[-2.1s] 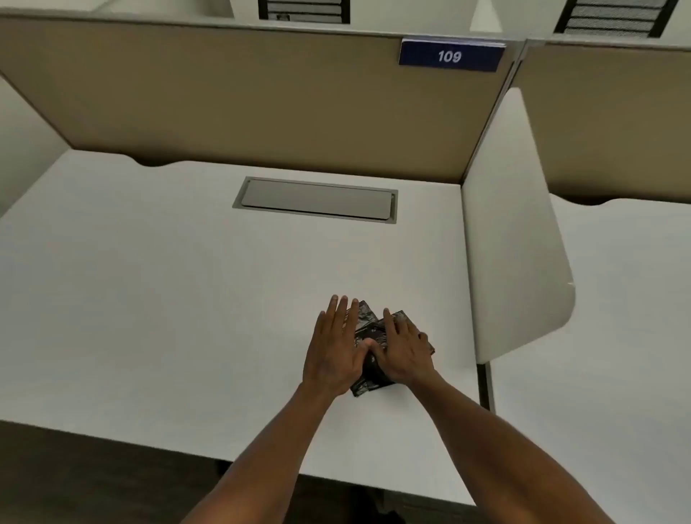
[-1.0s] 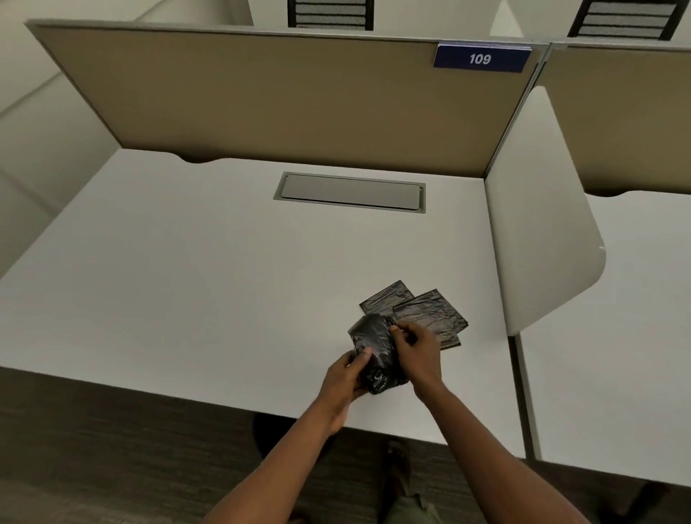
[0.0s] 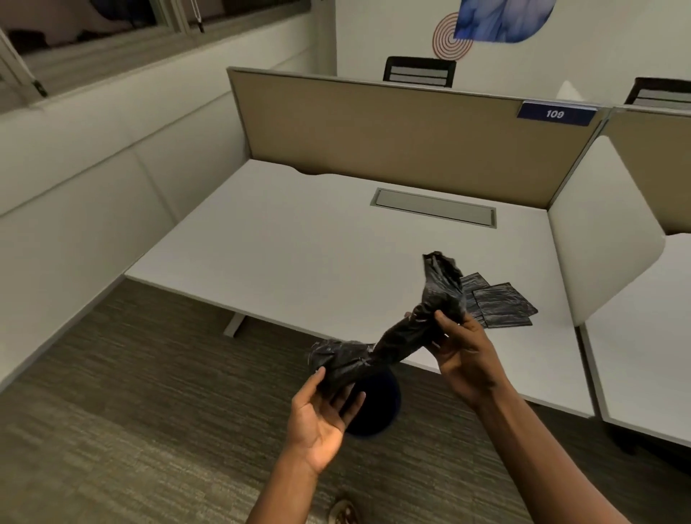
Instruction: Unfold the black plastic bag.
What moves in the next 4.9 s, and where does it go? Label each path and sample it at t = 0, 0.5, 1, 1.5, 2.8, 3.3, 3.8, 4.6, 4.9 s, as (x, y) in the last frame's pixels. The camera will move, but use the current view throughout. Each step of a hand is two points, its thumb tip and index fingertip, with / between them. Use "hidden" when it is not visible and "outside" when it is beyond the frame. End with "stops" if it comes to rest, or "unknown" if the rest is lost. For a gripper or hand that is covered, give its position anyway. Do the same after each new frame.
black plastic bag: (399, 337) (435, 398) (445, 405) (393, 432) (364, 406) (355, 415) (356, 449) (346, 445) outside
left hand: (333, 375)/(343, 369) (384, 512)/(372, 469) (318, 505)/(331, 491) (298, 418)/(297, 393) (291, 332)/(301, 330) (314, 359)/(324, 339) (300, 360)/(326, 390) (247, 364)/(255, 362) (377, 425)/(383, 430)
right hand: (434, 319)/(426, 304) (478, 307)/(478, 292) (543, 304)/(540, 292) (392, 385)/(399, 366) (464, 335)/(454, 326) (438, 394)/(423, 397) (421, 376)/(416, 368) (443, 447)/(429, 414) (360, 449)/(367, 388)

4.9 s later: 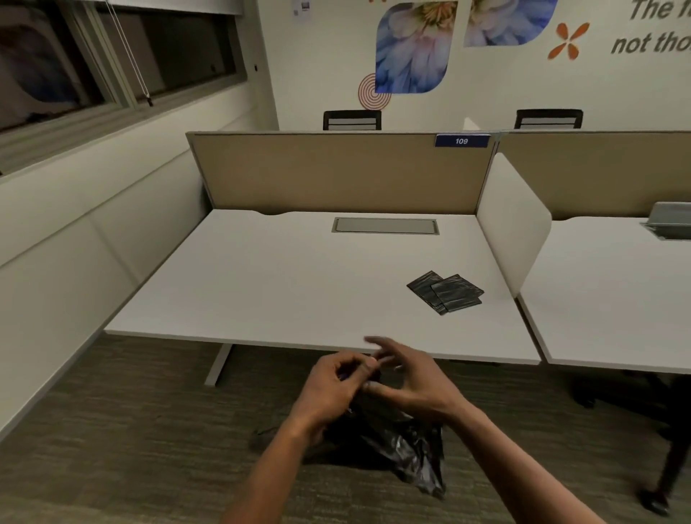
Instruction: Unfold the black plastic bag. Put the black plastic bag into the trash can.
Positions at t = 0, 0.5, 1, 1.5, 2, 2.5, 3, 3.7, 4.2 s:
black plastic bag: (373, 432) (384, 431) (372, 448) (364, 346) (369, 500) (365, 472) (358, 461) (345, 440) (341, 413)
left hand: (374, 361)/(379, 365) (309, 400)/(316, 376) (301, 416)/(310, 417) (326, 433)/(330, 423) (300, 442)/(302, 429) (300, 402)/(302, 395) (296, 399)/(292, 384) (318, 447)/(300, 399) (322, 429)/(324, 429)
right hand: (365, 384)/(361, 344) (387, 349)/(381, 347) (406, 338)/(405, 341) (413, 443)/(403, 415) (429, 439)/(422, 449) (427, 411)/(423, 404) (416, 376)/(411, 375) (356, 395)/(346, 390) (379, 378)/(373, 378)

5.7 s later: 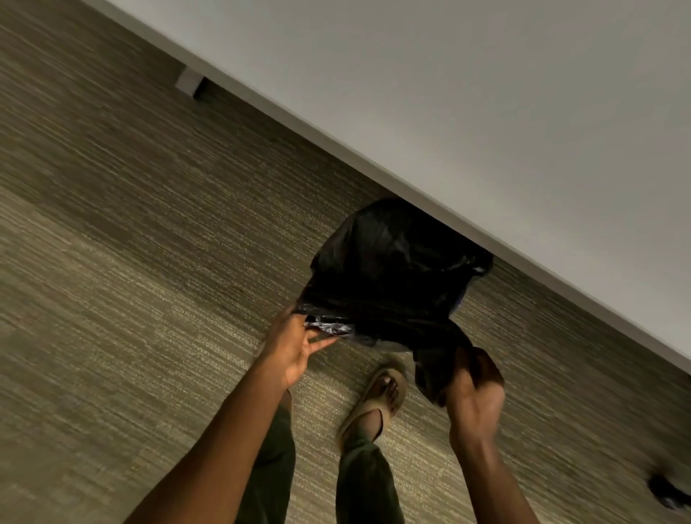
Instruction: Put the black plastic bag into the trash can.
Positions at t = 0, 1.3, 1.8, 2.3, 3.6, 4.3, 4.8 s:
black plastic bag: (394, 286) (389, 288) (400, 257) (402, 257) (399, 266) stops
left hand: (309, 310)/(323, 297) (344, 264)/(347, 239) (351, 216)/(356, 199) (341, 214)/(348, 222) (349, 330)/(354, 317) (332, 251)/(351, 259) (367, 300)/(380, 283)
right hand: (457, 352)/(448, 350) (426, 277)/(441, 261) unknown

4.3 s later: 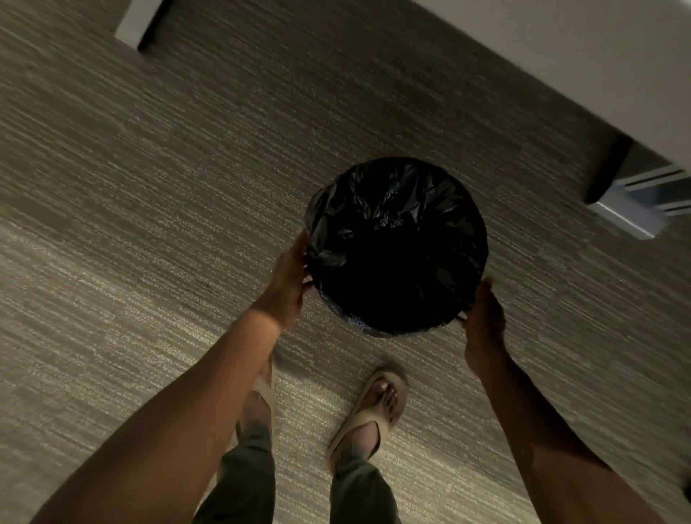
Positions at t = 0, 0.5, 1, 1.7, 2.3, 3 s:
black plastic bag: (396, 246) (392, 246) (395, 244) (402, 244) (397, 245) (176, 144)
round blue trash can: (396, 248) (396, 248) (396, 248) (396, 248) (384, 250) (137, 143)
left hand: (306, 230)/(332, 240) (355, 293)/(371, 271) (352, 248)/(365, 203) (345, 274)/(353, 232) (322, 287)/(316, 282) (126, 211)/(122, 204)
right hand: (484, 279)/(465, 278) (400, 222)/(392, 205) (422, 265)/(451, 210) (433, 304)/(476, 261) (451, 301)/(452, 289) (260, 182)/(271, 173)

